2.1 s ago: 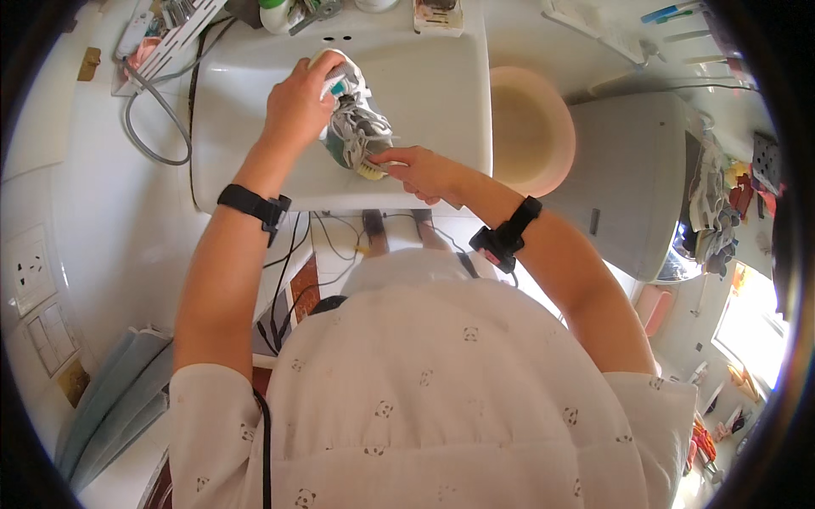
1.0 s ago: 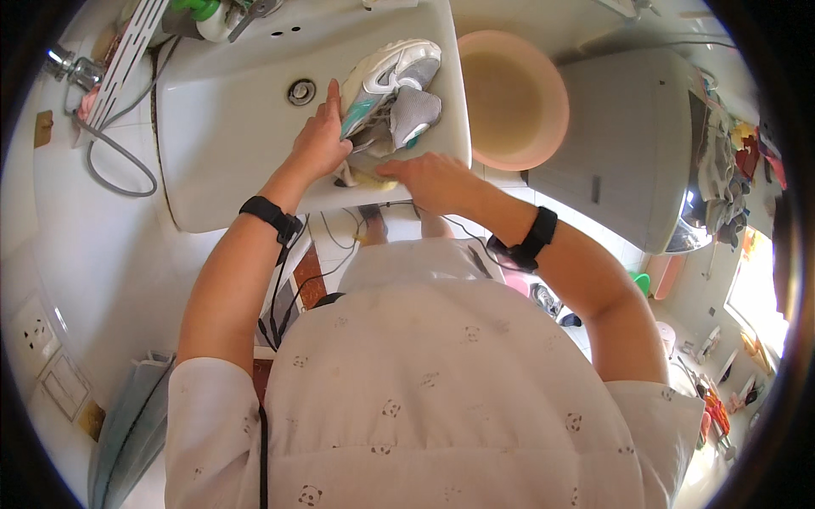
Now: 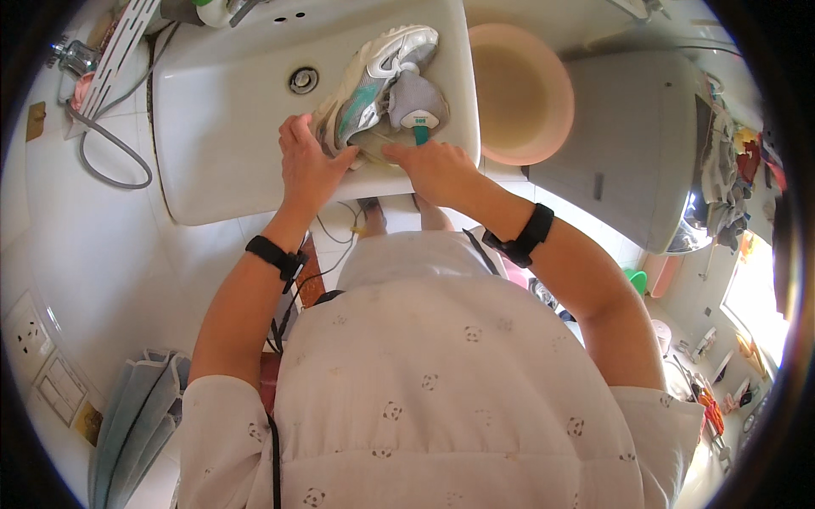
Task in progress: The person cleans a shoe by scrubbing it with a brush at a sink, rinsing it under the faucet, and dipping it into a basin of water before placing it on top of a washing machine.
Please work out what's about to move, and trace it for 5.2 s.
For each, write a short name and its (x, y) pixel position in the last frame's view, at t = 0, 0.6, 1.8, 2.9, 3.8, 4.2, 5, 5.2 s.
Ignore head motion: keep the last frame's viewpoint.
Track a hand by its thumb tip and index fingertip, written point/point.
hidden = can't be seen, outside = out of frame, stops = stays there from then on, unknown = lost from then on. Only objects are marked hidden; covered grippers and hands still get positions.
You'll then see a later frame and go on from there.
white and grey sneaker: (376, 92) (345, 89) (343, 84) (387, 81) (384, 90) (378, 83) (396, 122) (463, 118)
scrub brush with yellow bristles: (379, 149) (343, 120) (325, 93) (361, 99) (455, 104) (388, 131) (475, 127) (513, 130)
left hand: (349, 150)/(309, 114) (301, 138)/(308, 136) (314, 136)/(319, 134) (345, 105)/(349, 106) (381, 133)/(377, 115) (375, 134)/(378, 126) (368, 152)/(373, 127) (428, 156)/(429, 135)
right hand: (413, 175)/(391, 152) (389, 147)/(368, 121) (361, 113)/(335, 90) (399, 138)/(372, 104) (477, 146)/(467, 107) (423, 165)/(391, 124) (482, 151)/(470, 146) (506, 143)/(487, 155)

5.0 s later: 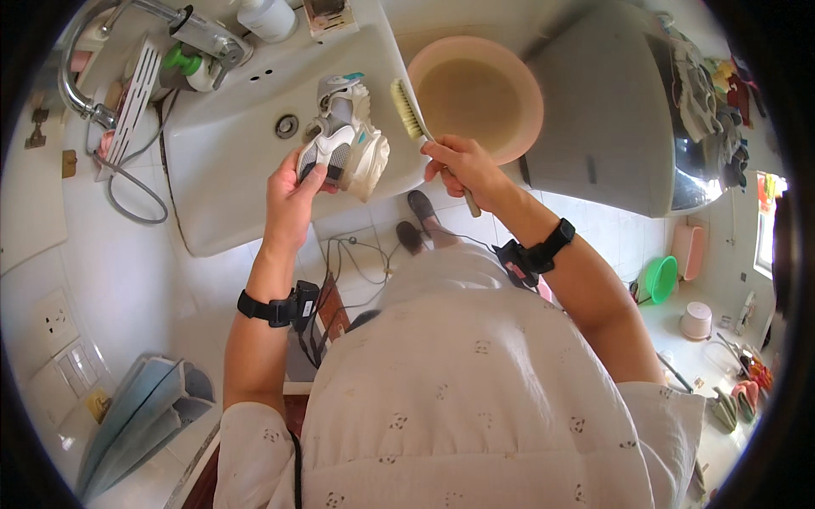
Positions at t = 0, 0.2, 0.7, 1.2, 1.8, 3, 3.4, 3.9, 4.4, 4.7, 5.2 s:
white and grey sneaker: (344, 140) (387, 120) (513, 89) (464, 101) (457, 125) (468, 126) (469, 138) (462, 112) (474, 106) (479, 112) (464, 107)
scrub brush with yellow bristles: (422, 131) (444, 120) (546, 102) (482, 105) (461, 115) (477, 123) (473, 126) (485, 107) (507, 104) (511, 102) (489, 94)
left hand: (324, 168)/(327, 148) (353, 154)/(356, 139) (493, 138)/(489, 122) (470, 155)/(466, 142) (451, 148)/(441, 129) (451, 140)/(439, 117) (446, 149)/(434, 134) (421, 120)/(431, 113) (438, 90)/(448, 85) (433, 92)/(446, 91) (433, 125)/(435, 124)
right hand: (430, 149)/(425, 150) (439, 133)/(430, 149) (529, 117)/(523, 118) (490, 135)/(498, 107) (482, 134)/(476, 112) (496, 133)/(485, 111) (495, 126)/(488, 113) (509, 122)/(502, 92) (520, 126)/(516, 93) (519, 135)/(520, 102) (500, 129)/(501, 95)

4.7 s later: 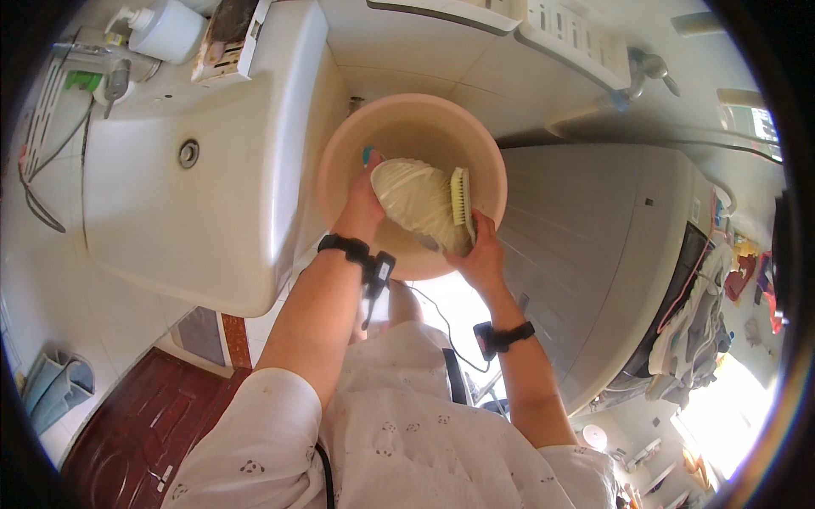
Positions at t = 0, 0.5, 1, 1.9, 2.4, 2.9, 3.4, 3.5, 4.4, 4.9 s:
white and grey sneaker: (418, 202) (414, 179) (397, 186) (404, 181) (415, 190) (434, 183) (414, 189) (418, 190) (424, 185) (413, 174)
scrub brush with yellow bristles: (463, 206) (449, 178) (413, 181) (436, 177) (465, 185) (472, 191) (471, 182) (449, 167) (443, 216) (440, 194)
left hand: (377, 154)/(394, 156) (372, 183)/(376, 182) (366, 203)/(367, 203) (378, 191)/(391, 192) (373, 152)/(386, 147) (370, 167)/(396, 171) (399, 196)/(393, 193) (406, 199)/(400, 196) (418, 225)/(411, 225) (394, 227)/(392, 218)
right hand: (450, 251)/(475, 210) (439, 225)/(463, 185) (431, 209)/(436, 178) (450, 230)/(463, 187) (460, 241)/(480, 198) (453, 222)/(456, 209) (445, 200)/(451, 193) (436, 197)/(449, 186) (429, 223)/(437, 225) (423, 225)/(427, 221)

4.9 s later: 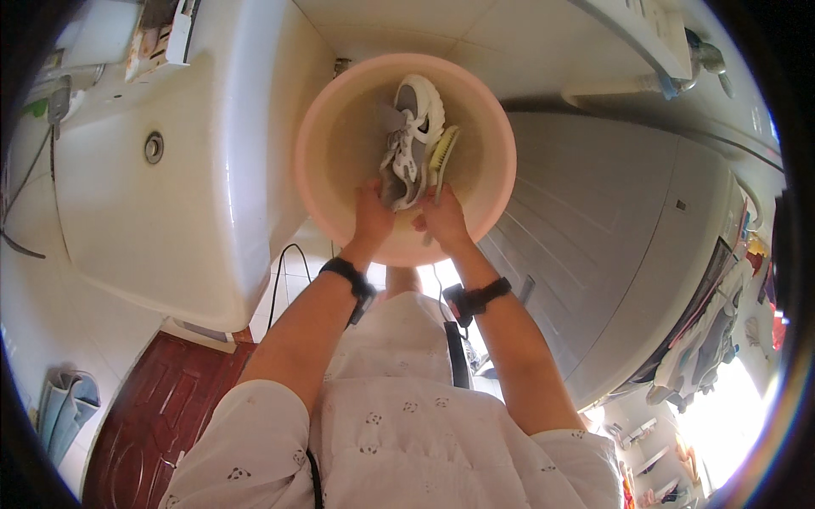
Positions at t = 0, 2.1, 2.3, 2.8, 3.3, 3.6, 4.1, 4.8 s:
white and grey sneaker: (409, 143) (476, 318) (508, 310) (543, 388) (545, 449) (550, 461) (544, 445) (512, 364)
scrub brush with yellow bristles: (441, 165) (535, 327) (578, 322) (598, 393) (589, 434) (588, 427) (571, 389) (567, 379)
left hand: (389, 201)/(387, 191) (299, 117)/(305, 107) (292, 113)/(311, 112) (367, 220)/(379, 189) (403, 261)/(421, 209) (418, 273)/(444, 221) (432, 253)/(442, 226) (363, 187)/(364, 189)
right hand: (421, 201)/(426, 196) (438, 243)/(470, 193) (432, 244)/(485, 199) (482, 235)/(458, 232) (497, 236)/(467, 264) (500, 235)/(470, 261) (492, 226)/(452, 243) (491, 258)/(449, 258)

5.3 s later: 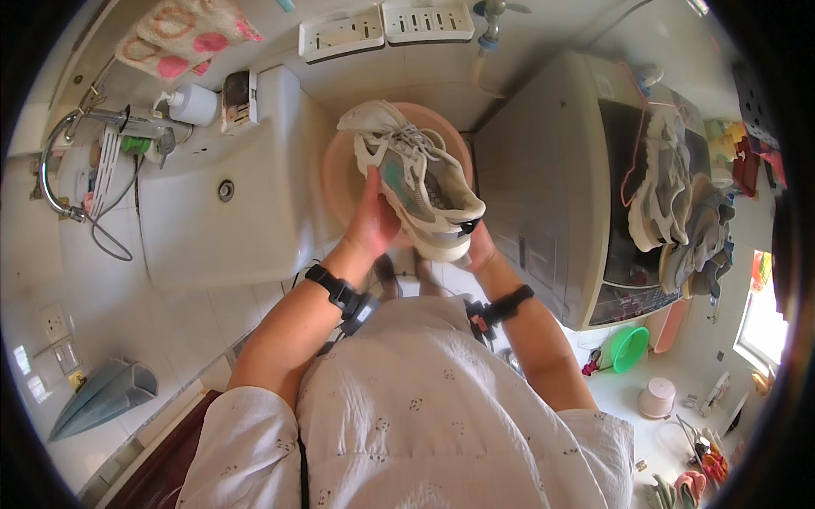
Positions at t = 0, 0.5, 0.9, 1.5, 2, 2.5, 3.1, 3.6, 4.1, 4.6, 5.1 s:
white and grey sneaker: (414, 178) (386, 167) (167, 254) (134, 285) (153, 262) (126, 260) stops
scrub brush with yellow bristles: (443, 173) (436, 159) (262, 218) (134, 286) (166, 254) (134, 281) stops
metal faucet lever: (166, 148) (166, 148) (166, 148) (166, 148) (166, 148) (166, 148) (186, 145) (184, 146) (179, 146) stops
left hand: (373, 167)/(412, 163) (365, 165)/(360, 144) (227, 200)/(236, 171) (181, 238)/(178, 226) (190, 215)/(189, 207) (180, 233)/(181, 221) (165, 321)/(163, 305) (159, 332)/(153, 316) (162, 326)/(157, 310) stops
right hand: (457, 200)/(429, 199) (436, 208)/(434, 195) (363, 200)/(360, 193) (232, 250)/(240, 234) (252, 239)/(252, 225) (249, 214)/(250, 194) (201, 138)/(205, 136) (196, 143)/(200, 139) (189, 144)/(192, 139) stops

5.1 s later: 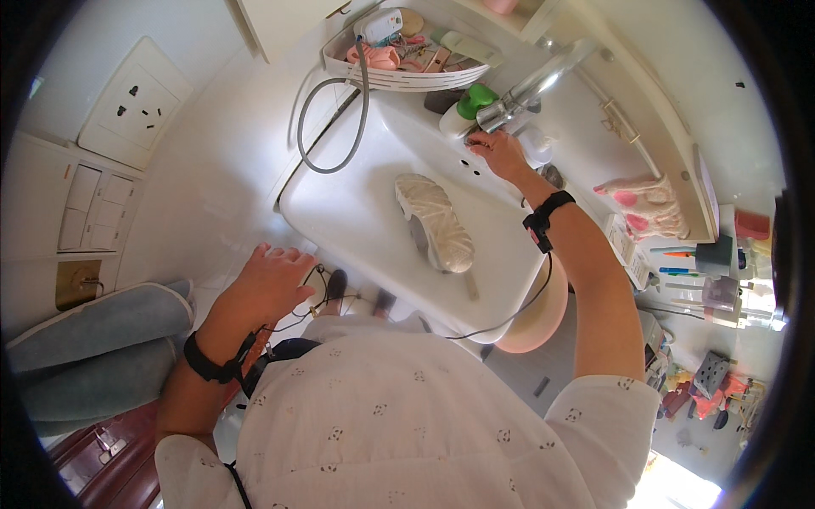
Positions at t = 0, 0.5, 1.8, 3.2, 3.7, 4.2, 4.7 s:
left hand: (308, 292)/(307, 264) (310, 291)/(310, 265) (314, 293)/(313, 267) (319, 296)/(320, 273) (320, 299)/(320, 275) (319, 299)/(318, 276) (309, 301)/(307, 278)

